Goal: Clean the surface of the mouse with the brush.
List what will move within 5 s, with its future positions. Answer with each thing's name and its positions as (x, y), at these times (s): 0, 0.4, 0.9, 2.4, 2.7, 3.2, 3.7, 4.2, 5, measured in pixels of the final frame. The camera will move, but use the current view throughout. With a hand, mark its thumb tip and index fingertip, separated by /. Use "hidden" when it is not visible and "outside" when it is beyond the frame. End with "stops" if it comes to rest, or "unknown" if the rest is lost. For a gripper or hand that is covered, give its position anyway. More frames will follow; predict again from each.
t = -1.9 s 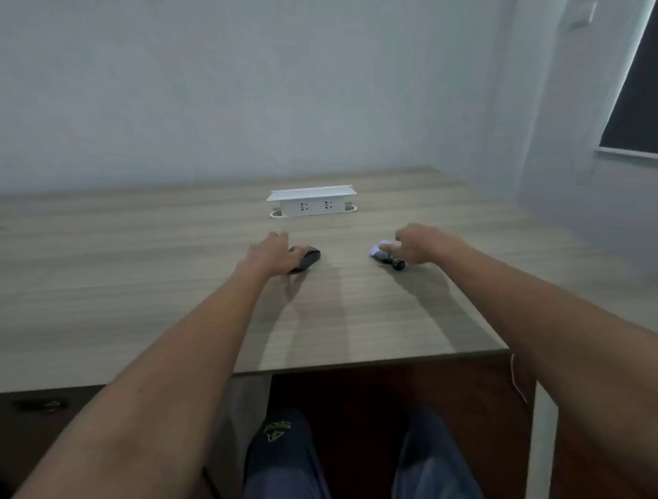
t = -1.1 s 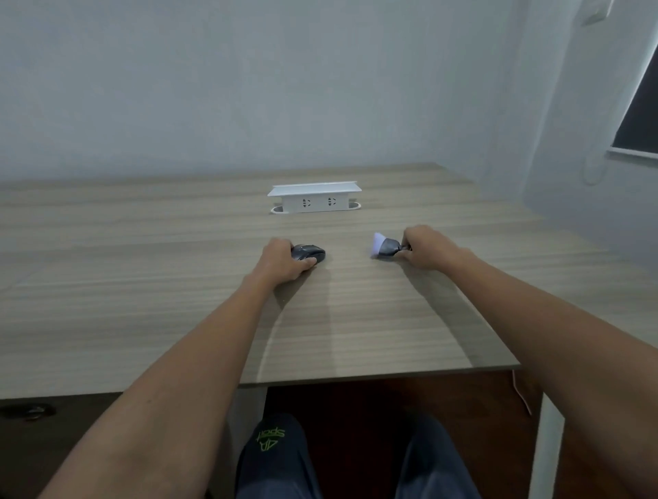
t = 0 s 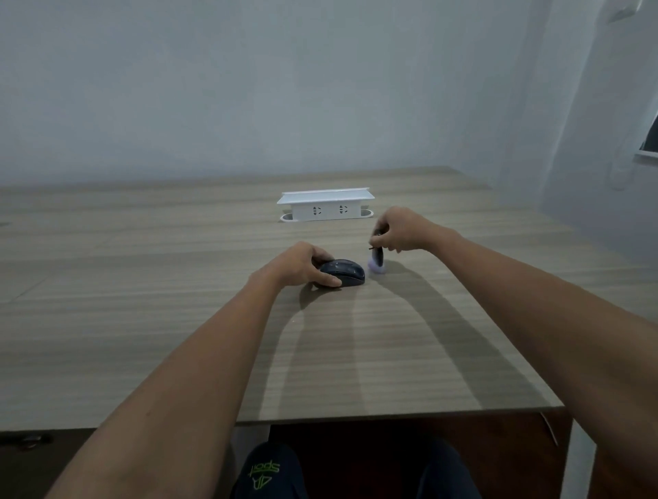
black brush with pale bristles: (377, 254) (370, 256) (349, 245) (354, 250) (356, 253) (364, 254) (371, 259) (357, 254) (368, 254)
right hand: (374, 240)/(377, 246) (365, 240)/(369, 247) (350, 232)/(354, 239) (355, 236)/(358, 244) (354, 239)/(359, 247) (365, 242)/(367, 249) (370, 247)/(372, 254) (358, 241)/(360, 248) (365, 243)/(367, 250)

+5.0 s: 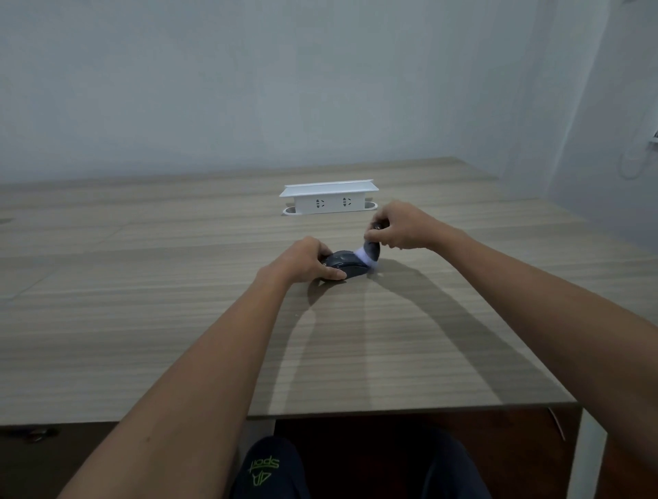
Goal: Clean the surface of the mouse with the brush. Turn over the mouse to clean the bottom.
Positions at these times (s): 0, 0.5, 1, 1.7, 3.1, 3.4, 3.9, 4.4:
black brush with pale bristles: (372, 247) (364, 244) (357, 238) (364, 244) (361, 250) (372, 252) (368, 251) (379, 245)
left hand: (345, 274)/(336, 269) (344, 275)/(336, 268) (341, 274)/(337, 267) (343, 273)/(334, 266) (344, 271)/(331, 267) (345, 271)/(330, 268) (337, 249)/(323, 268) (318, 271)/(330, 243)
right hand: (369, 235)/(371, 242) (357, 232)/(363, 238) (358, 223)/(362, 233) (364, 229)/(369, 238) (362, 235)/(368, 244) (371, 239)/(373, 246) (365, 236)/(369, 242) (379, 230)/(383, 236)

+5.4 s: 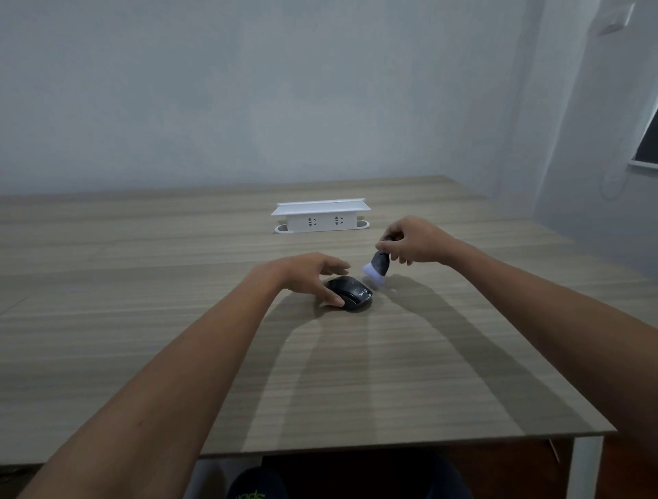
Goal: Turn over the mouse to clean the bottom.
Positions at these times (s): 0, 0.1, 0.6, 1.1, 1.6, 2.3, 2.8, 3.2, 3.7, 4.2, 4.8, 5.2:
black brush with pale bristles: (380, 262) (380, 261) (361, 255) (362, 259) (357, 260) (358, 266) (381, 268) (376, 264) (368, 263) (360, 263) (364, 269) (374, 266)
left hand: (340, 305)/(345, 268) (340, 304)/(345, 273) (343, 302)/(338, 290) (346, 302)/(341, 292) (346, 302)/(341, 291) (348, 305)/(341, 294) (349, 303)/(341, 295) (349, 302)/(340, 296) (349, 303)/(341, 294) (349, 301)/(342, 293) (351, 302)/(339, 295) (354, 298)/(336, 298)
right hand: (382, 244)/(384, 251) (380, 244)/(384, 251) (357, 240)/(365, 248) (351, 247)/(361, 254) (354, 247)/(369, 257) (360, 251)/(367, 261) (381, 256)/(387, 266) (377, 249)/(385, 265) (360, 249)/(381, 257) (354, 248)/(377, 257) (367, 254)/(387, 264) (376, 252)/(390, 261)

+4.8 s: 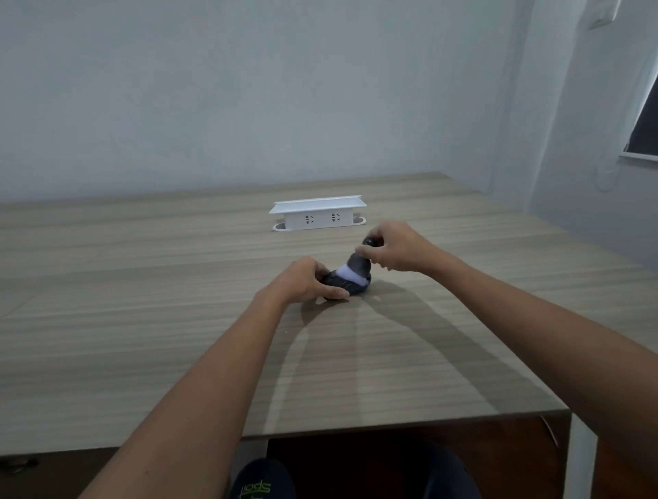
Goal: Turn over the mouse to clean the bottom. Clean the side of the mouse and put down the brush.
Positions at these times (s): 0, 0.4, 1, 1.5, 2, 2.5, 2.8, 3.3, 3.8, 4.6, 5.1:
black brush with pale bristles: (360, 262) (369, 259) (368, 267) (360, 282) (377, 269) (362, 282) (359, 275) (376, 267) (379, 266) (386, 262) (378, 280)
left hand: (348, 294)/(336, 288) (351, 291)/(333, 291) (343, 273)/(345, 265) (335, 273)/(340, 265) (342, 273)/(342, 264) (339, 272)/(341, 265) (336, 272)/(342, 265) (340, 271)/(341, 264) (340, 267)/(336, 262) (330, 293)/(351, 269) (332, 297)/(333, 277)
right hand: (363, 247)/(382, 256) (371, 245)/(385, 253) (371, 260)/(378, 267) (373, 276)/(375, 285) (390, 266)/(389, 281) (373, 274)/(377, 280) (372, 266)/(376, 270) (380, 263)/(388, 267) (385, 259)/(390, 263) (390, 250)/(393, 255) (383, 268)/(386, 271)

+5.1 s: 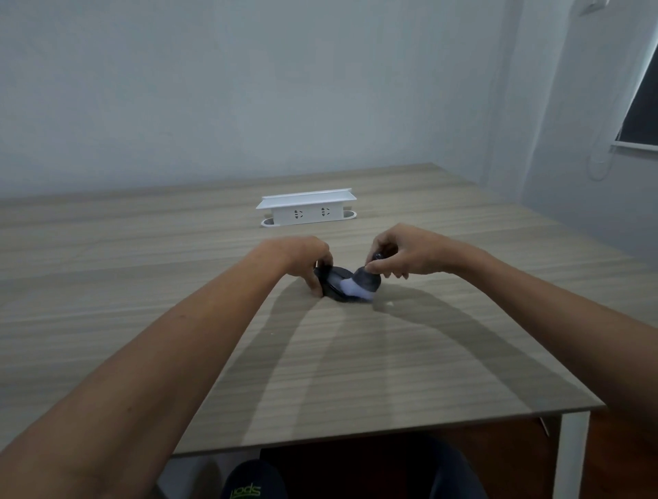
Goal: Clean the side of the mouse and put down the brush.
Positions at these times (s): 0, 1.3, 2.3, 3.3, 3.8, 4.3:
black brush with pale bristles: (367, 278) (362, 266) (372, 264) (359, 282) (369, 266) (367, 274)
left hand: (320, 296)/(322, 274) (326, 294)/(318, 276) (334, 285)/(314, 279) (333, 267)/(340, 266) stops

